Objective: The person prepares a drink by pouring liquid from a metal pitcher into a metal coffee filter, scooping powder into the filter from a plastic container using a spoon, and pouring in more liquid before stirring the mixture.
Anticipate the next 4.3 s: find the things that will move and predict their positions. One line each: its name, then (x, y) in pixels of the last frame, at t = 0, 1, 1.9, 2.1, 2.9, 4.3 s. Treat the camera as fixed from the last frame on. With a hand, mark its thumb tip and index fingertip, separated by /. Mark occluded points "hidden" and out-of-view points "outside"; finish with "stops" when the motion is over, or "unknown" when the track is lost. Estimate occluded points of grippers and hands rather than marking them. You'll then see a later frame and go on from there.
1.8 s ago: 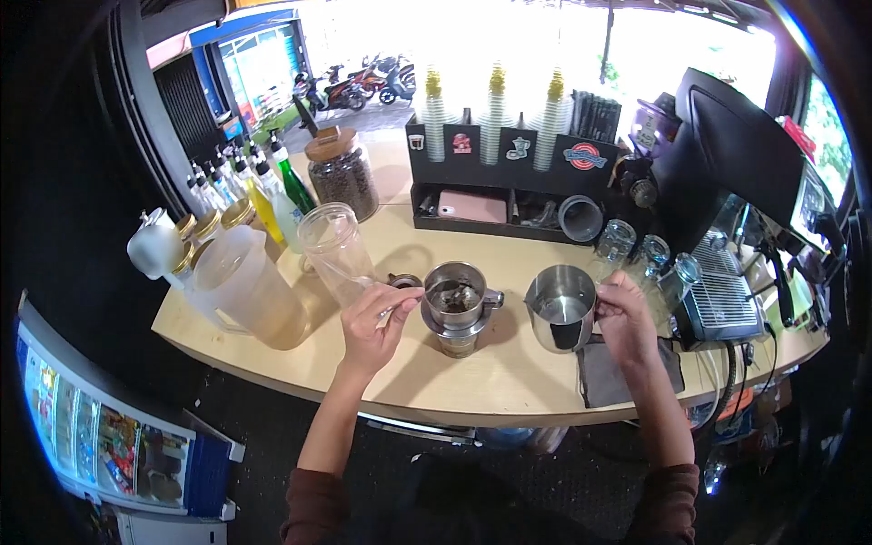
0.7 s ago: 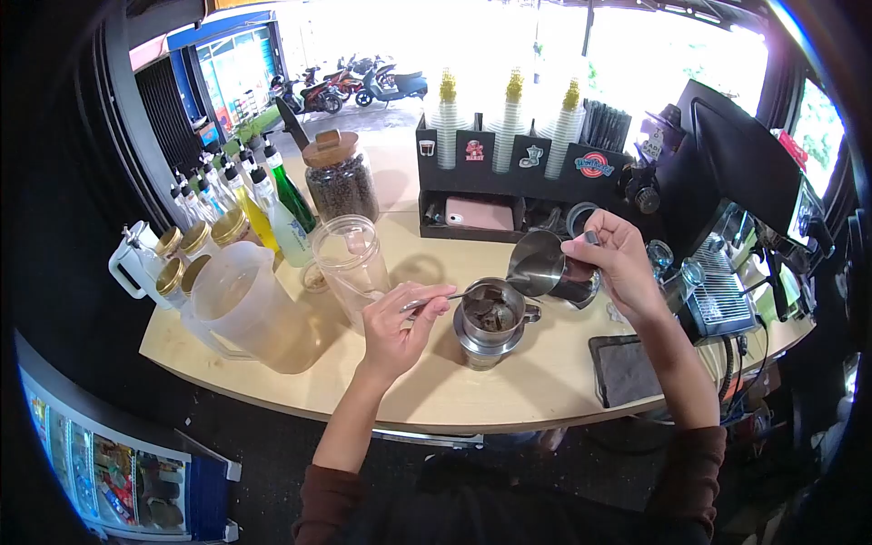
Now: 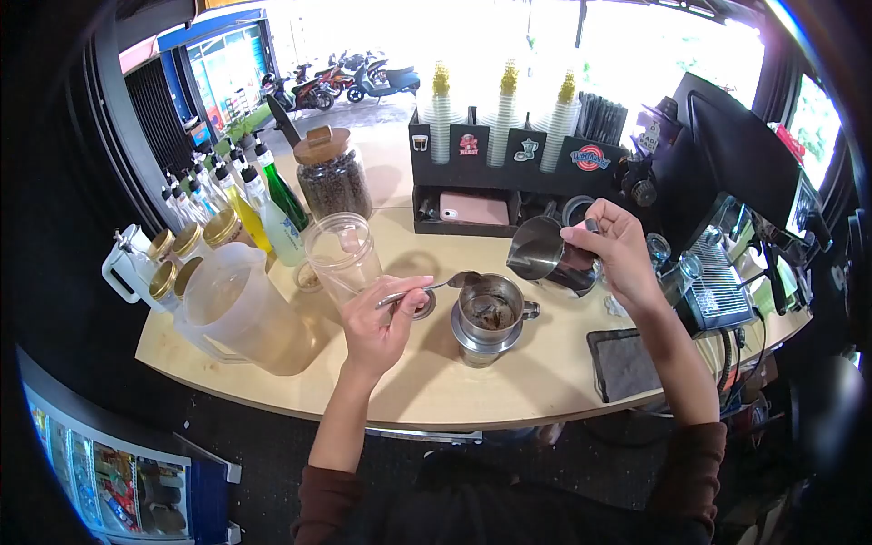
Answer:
stainless steel pitcher: (550, 253) (571, 265) (561, 318) (559, 319) (594, 363) (594, 363)
metal spoon: (433, 287) (444, 299) (471, 324) (491, 333) (521, 330) (540, 319)
metal coffee filter: (489, 311) (489, 311) (489, 311) (489, 311) (487, 307) (492, 285)
left hand: (422, 289)/(426, 277) (427, 296)/(432, 284) (454, 317)/(455, 307) (474, 325)/(476, 313) (497, 337)/(470, 275) (485, 330)/(487, 265)
right hand: (564, 231)/(593, 230) (582, 237)/(611, 236) (583, 301)/(594, 308) (579, 310)/(586, 310) (516, 337)/(513, 319) (538, 317)/(524, 312)

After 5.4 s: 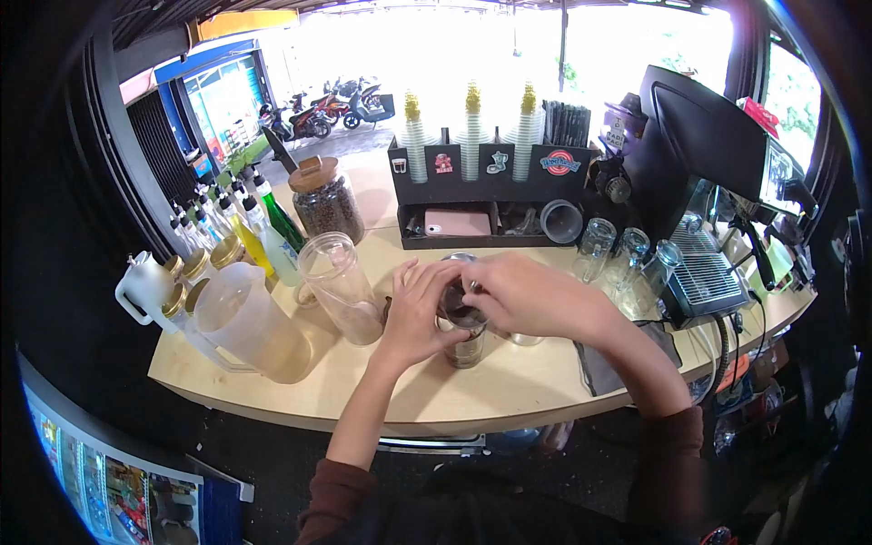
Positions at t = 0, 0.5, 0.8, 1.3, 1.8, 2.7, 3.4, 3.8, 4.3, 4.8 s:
stainless steel pitcher: (525, 338) (525, 338) (525, 338) (525, 338) (525, 338) (538, 310) (513, 258) (501, 252) (494, 248) (481, 242)
metal spoon: (471, 287) (472, 285) (497, 288) (534, 341) (510, 348) (511, 358) stops
left hand: (468, 333)/(462, 270) (461, 329)/(447, 261) (456, 326)/(441, 258) (462, 313)/(434, 250) (460, 318)/(428, 260) (454, 324)/(447, 257) (461, 326)/(452, 258) (461, 326)/(448, 260) (461, 326)/(446, 261) (466, 322)/(441, 262)
right hand: (476, 300)/(471, 292) (470, 295)/(460, 285) (519, 281)/(506, 288) (551, 348)/(547, 346) (529, 364)/(518, 354) (566, 305)/(570, 316) (533, 248)/(550, 252) (518, 242)/(537, 246) (509, 238)/(529, 241) (496, 229)/(520, 229)

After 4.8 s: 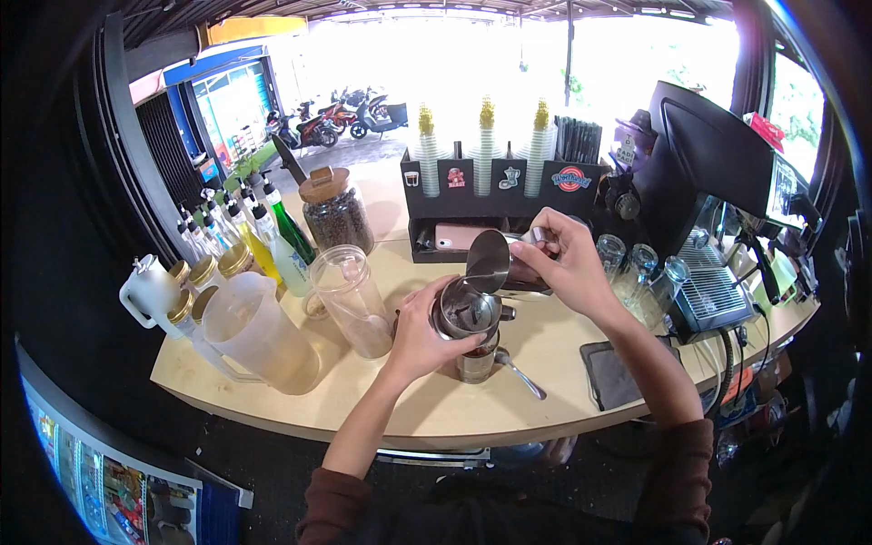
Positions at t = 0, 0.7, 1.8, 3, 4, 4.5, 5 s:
stainless steel pitcher: (507, 264) (526, 268) (550, 333) (549, 349) stops
clear plastic powder container: (352, 301) (352, 301) (352, 301) (351, 300) (375, 314) stops
left hand: (480, 338)/(456, 278) (477, 338)/(447, 279) (480, 337)/(447, 286) (368, 334)/(323, 308) (370, 356)/(345, 304) stops
right hand: (513, 248)/(537, 248) (539, 247)/(560, 252) (576, 322)/(580, 333) (567, 279)/(574, 267) (391, 337)/(392, 330) (393, 330)/(393, 318) (383, 335)/(377, 328)

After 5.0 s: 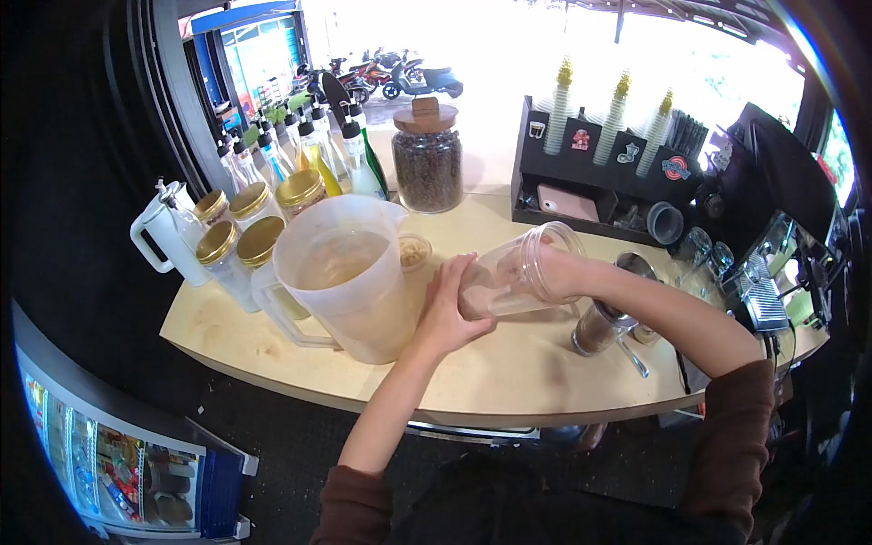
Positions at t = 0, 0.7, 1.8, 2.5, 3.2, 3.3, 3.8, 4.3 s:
clear plastic powder container: (518, 274) (517, 272) (518, 273) (517, 273) (518, 273) (519, 273) (514, 267) (491, 252)
white plastic spoon: (501, 282) (503, 288) (504, 289) (500, 289) (502, 288) (503, 287) (539, 257) (631, 230)
left hand: (492, 320)/(473, 254) (492, 320)/(472, 253) (493, 320)/(473, 254) (492, 319)/(473, 255) (493, 320)/(473, 255) (493, 320)/(472, 255) (493, 317)/(464, 253) (500, 316)/(455, 258)
right hand: (517, 296)/(507, 287) (517, 286)/(520, 278) (520, 288)/(514, 282) (520, 293)/(508, 285) (521, 288)/(523, 276) (524, 283)/(523, 274) (557, 262)/(551, 250) (657, 237)/(651, 226)

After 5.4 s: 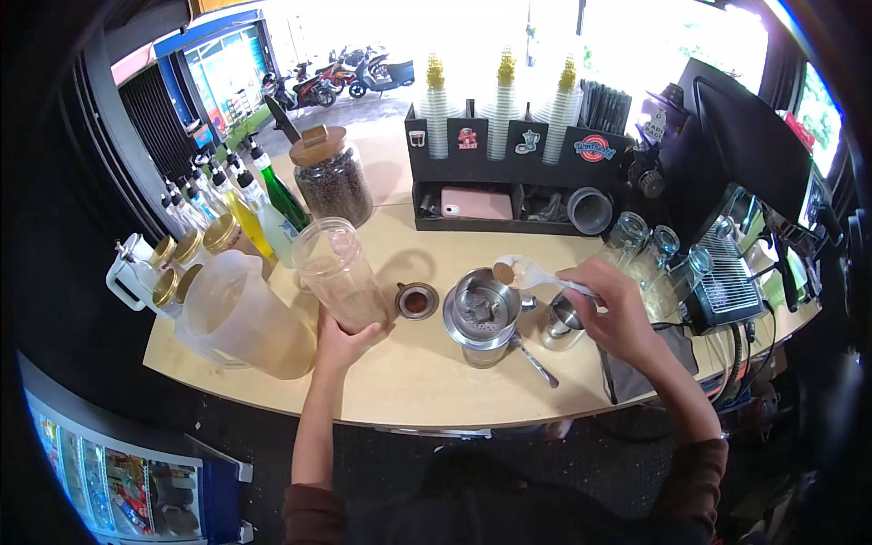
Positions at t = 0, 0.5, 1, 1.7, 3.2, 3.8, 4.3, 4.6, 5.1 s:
white plastic spoon: (537, 278) (523, 276) (532, 276) (520, 304) hidden hidden hidden hidden hidden
right hand: (571, 293)/(565, 280) (556, 293)/(547, 278) (561, 293)/(555, 279) (553, 324)/(542, 307) (434, 255)/(408, 225) (596, 311)/(591, 314) (594, 319)/(593, 327) (594, 317)/(597, 328) (608, 307)/(611, 315)

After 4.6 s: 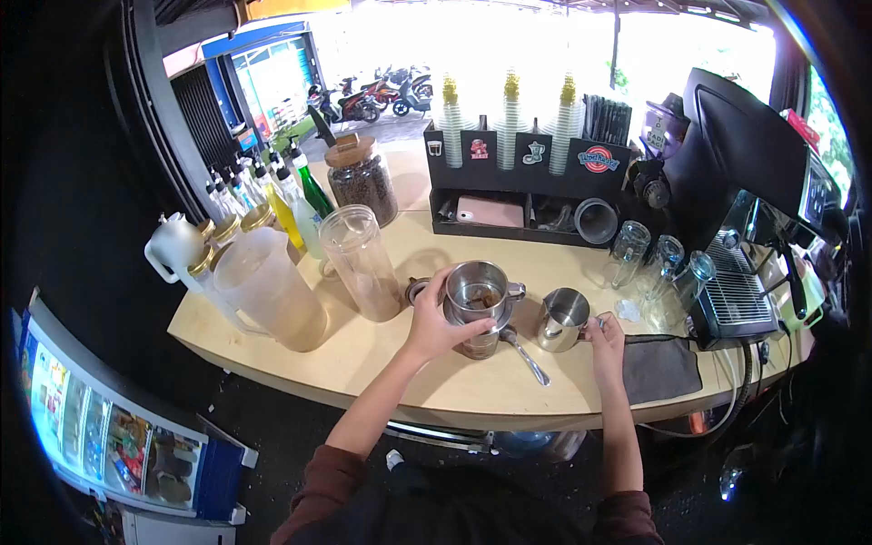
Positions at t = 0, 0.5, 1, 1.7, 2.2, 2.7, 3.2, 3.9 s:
stainless steel pitcher: (561, 319) (562, 315) (556, 271) (524, 248) (520, 248) (524, 244) (531, 239) (540, 236)
left hand: (493, 324)/(468, 270) (475, 330)/(467, 274) (470, 325)/(465, 276) stops
right hand: (589, 318)/(592, 329) (599, 304)/(602, 313) (598, 250)/(611, 255) (547, 224)/(565, 223) (538, 222)/(559, 223) (536, 218)/(560, 217) (541, 212)/(564, 212) (552, 206)/(574, 209)

